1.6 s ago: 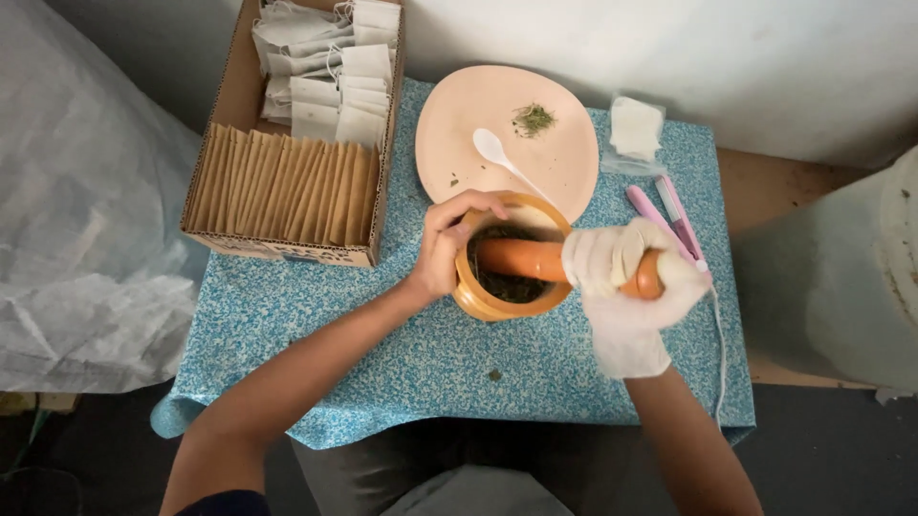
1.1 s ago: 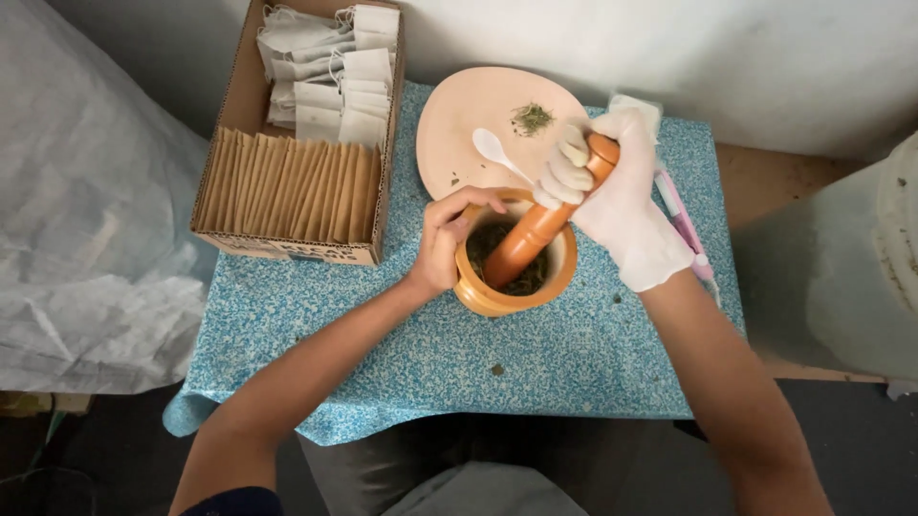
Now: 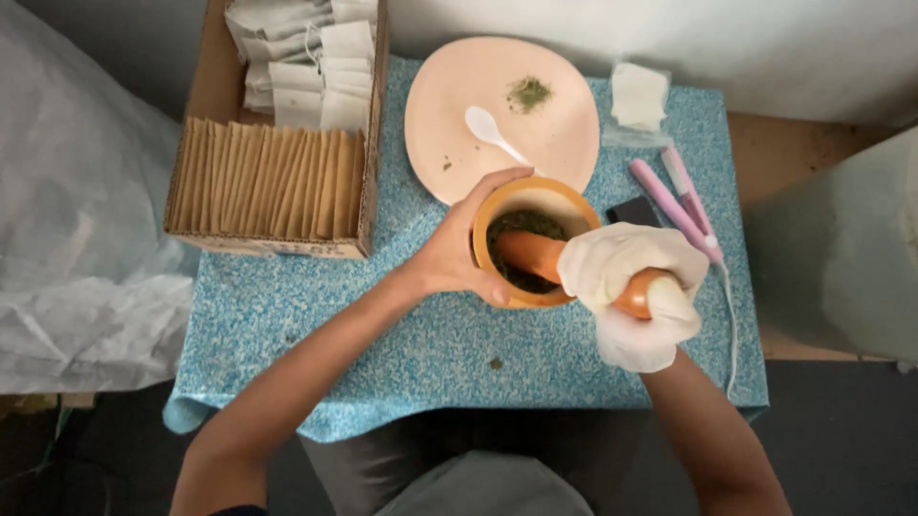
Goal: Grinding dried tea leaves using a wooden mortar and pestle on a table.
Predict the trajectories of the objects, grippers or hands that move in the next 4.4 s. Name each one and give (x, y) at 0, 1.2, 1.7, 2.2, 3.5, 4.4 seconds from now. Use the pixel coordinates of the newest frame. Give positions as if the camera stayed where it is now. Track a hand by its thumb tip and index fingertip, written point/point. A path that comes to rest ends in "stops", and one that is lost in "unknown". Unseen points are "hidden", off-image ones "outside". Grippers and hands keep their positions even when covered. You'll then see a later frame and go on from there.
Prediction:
wooden pestle: (577, 269) (601, 229) (566, 280) (644, 277) (570, 236) (605, 186)
left hand: (511, 312)/(530, 168) (519, 306)/(525, 170) (518, 305)/(521, 168) (511, 295)/(517, 178) (521, 318)/(509, 164) (506, 305)/(496, 172)
right hand: (675, 291)/(603, 294) (707, 165)/(663, 195) (659, 375)/(578, 346) (667, 328)/(686, 318) (636, 136)/(586, 187) (657, 112)/(615, 171)

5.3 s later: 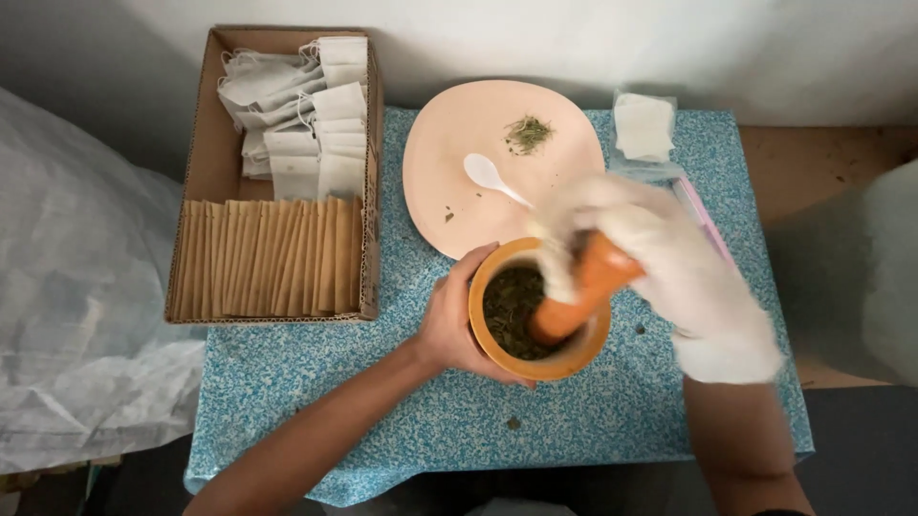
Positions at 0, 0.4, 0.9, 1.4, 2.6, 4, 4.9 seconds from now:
wooden pestle: (585, 287) (617, 302) (567, 301) (601, 317) (558, 323) (591, 329) (576, 307)
wooden mortar: (538, 311) (538, 310) (532, 310) (527, 314) (519, 310) (529, 311) (516, 311)
left hand: (522, 379)/(492, 244) (523, 379)/(493, 243) (519, 378)/(493, 242) (479, 356)/(478, 246) (457, 336)/(499, 261) (464, 330)/(490, 266) (457, 331)/(479, 251)
right hand: (600, 199)/(567, 244) (700, 191)/(694, 295) (670, 252)/(663, 203) (646, 298)/(625, 322) (603, 306)/(573, 298) (614, 365)/(621, 371) (640, 313)/(591, 303)

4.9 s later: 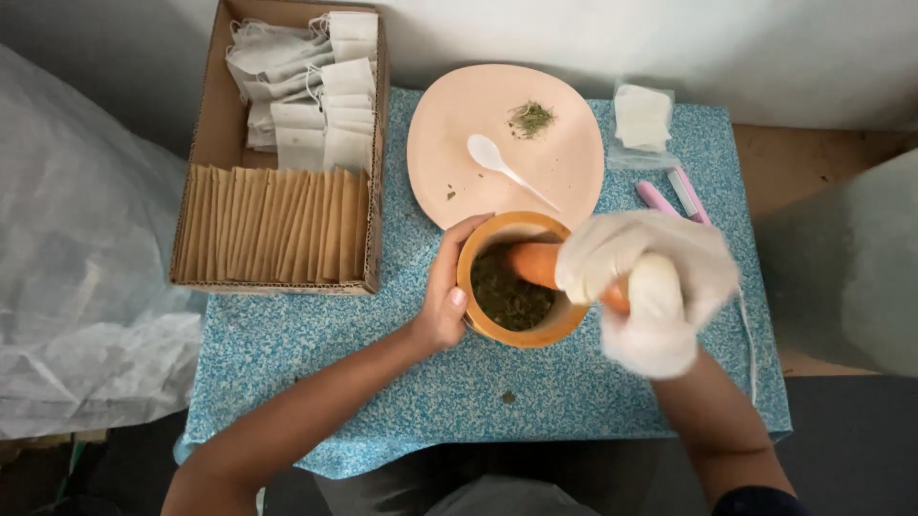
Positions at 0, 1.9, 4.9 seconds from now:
wooden pestle: (581, 275) (574, 289) (598, 322)
left hand: (466, 295)/(487, 223) (485, 333)/(502, 242) (478, 313)/(501, 222)
right hand: (643, 278)/(595, 273) (699, 343)/(602, 320) (646, 361)/(597, 358)

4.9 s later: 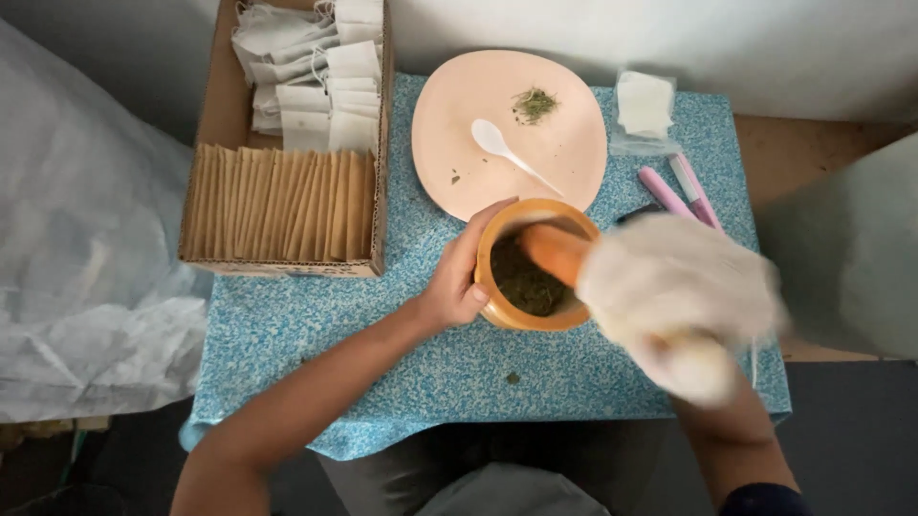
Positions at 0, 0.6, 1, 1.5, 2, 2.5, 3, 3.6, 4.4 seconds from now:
wooden pestle: (608, 290) (613, 315) (634, 320) (592, 243) (571, 241) (616, 257) (643, 259) (610, 251) (623, 244)
left hand: (487, 289)/(507, 203) (484, 292)/(516, 202) (483, 295)/(515, 203) (488, 296)/(512, 206) (478, 301)/(512, 204) (484, 310)/(506, 206) (506, 327)/(510, 199) stops
right hand: (657, 322)/(607, 326) (612, 327)/(584, 330) (704, 284)/(649, 325) (678, 140)/(638, 211) (617, 216)/(588, 269) (693, 252)/(650, 285) (681, 265)/(668, 289) (669, 164)/(648, 230) (709, 150)/(684, 211)

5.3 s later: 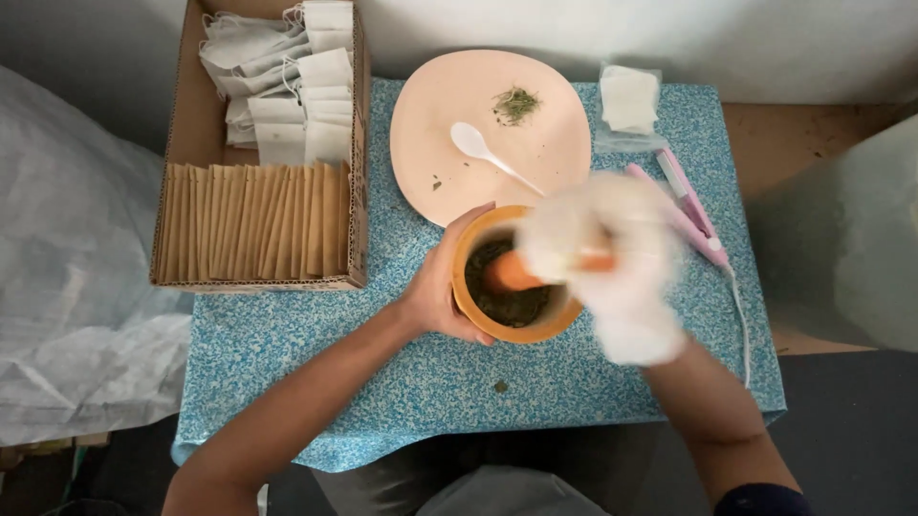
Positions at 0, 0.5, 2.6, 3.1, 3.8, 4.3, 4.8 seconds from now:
wooden pestle: (552, 264) (551, 279) (552, 278) (597, 286) (546, 267) (547, 266) (584, 306)
right hand: (645, 190)/(609, 269) (628, 233)/(591, 241) (605, 338)/(632, 309) (659, 321)/(674, 328) (633, 239)/(592, 249) (599, 217)/(575, 240) (645, 306)/(621, 297)

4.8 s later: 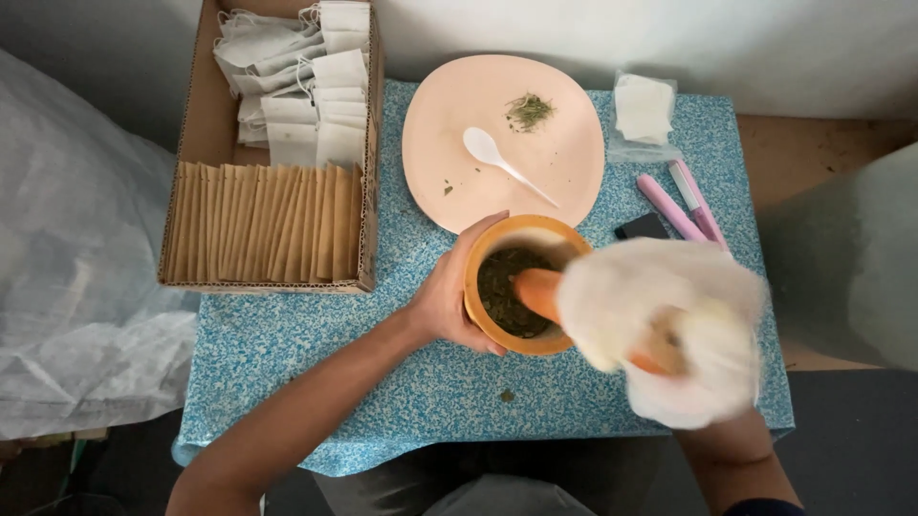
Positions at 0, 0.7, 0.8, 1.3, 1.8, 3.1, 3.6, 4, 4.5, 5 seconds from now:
wooden pestle: (595, 315) (572, 268) (593, 267) (623, 288) (650, 281) (640, 311) (615, 315) (628, 332) (595, 305) (531, 291)
left hand: (504, 347)/(502, 211) (505, 345)/(503, 210) (505, 343)/(503, 209) (501, 346)/(501, 209) (505, 347)/(502, 209) (439, 302)/(489, 238) (439, 303)/(469, 229) (435, 301)/(483, 218) (440, 305)/(486, 216) (423, 297)/(487, 211)
right hand: (658, 318)/(633, 307) (625, 178)/(610, 243) (671, 174)/(684, 240) (733, 267)/(722, 292) (691, 292)/(677, 268) (856, 332)/(712, 335) (702, 345)/(656, 358) (707, 412)/(653, 412) (588, 296)/(563, 329) (529, 295)/(533, 337)

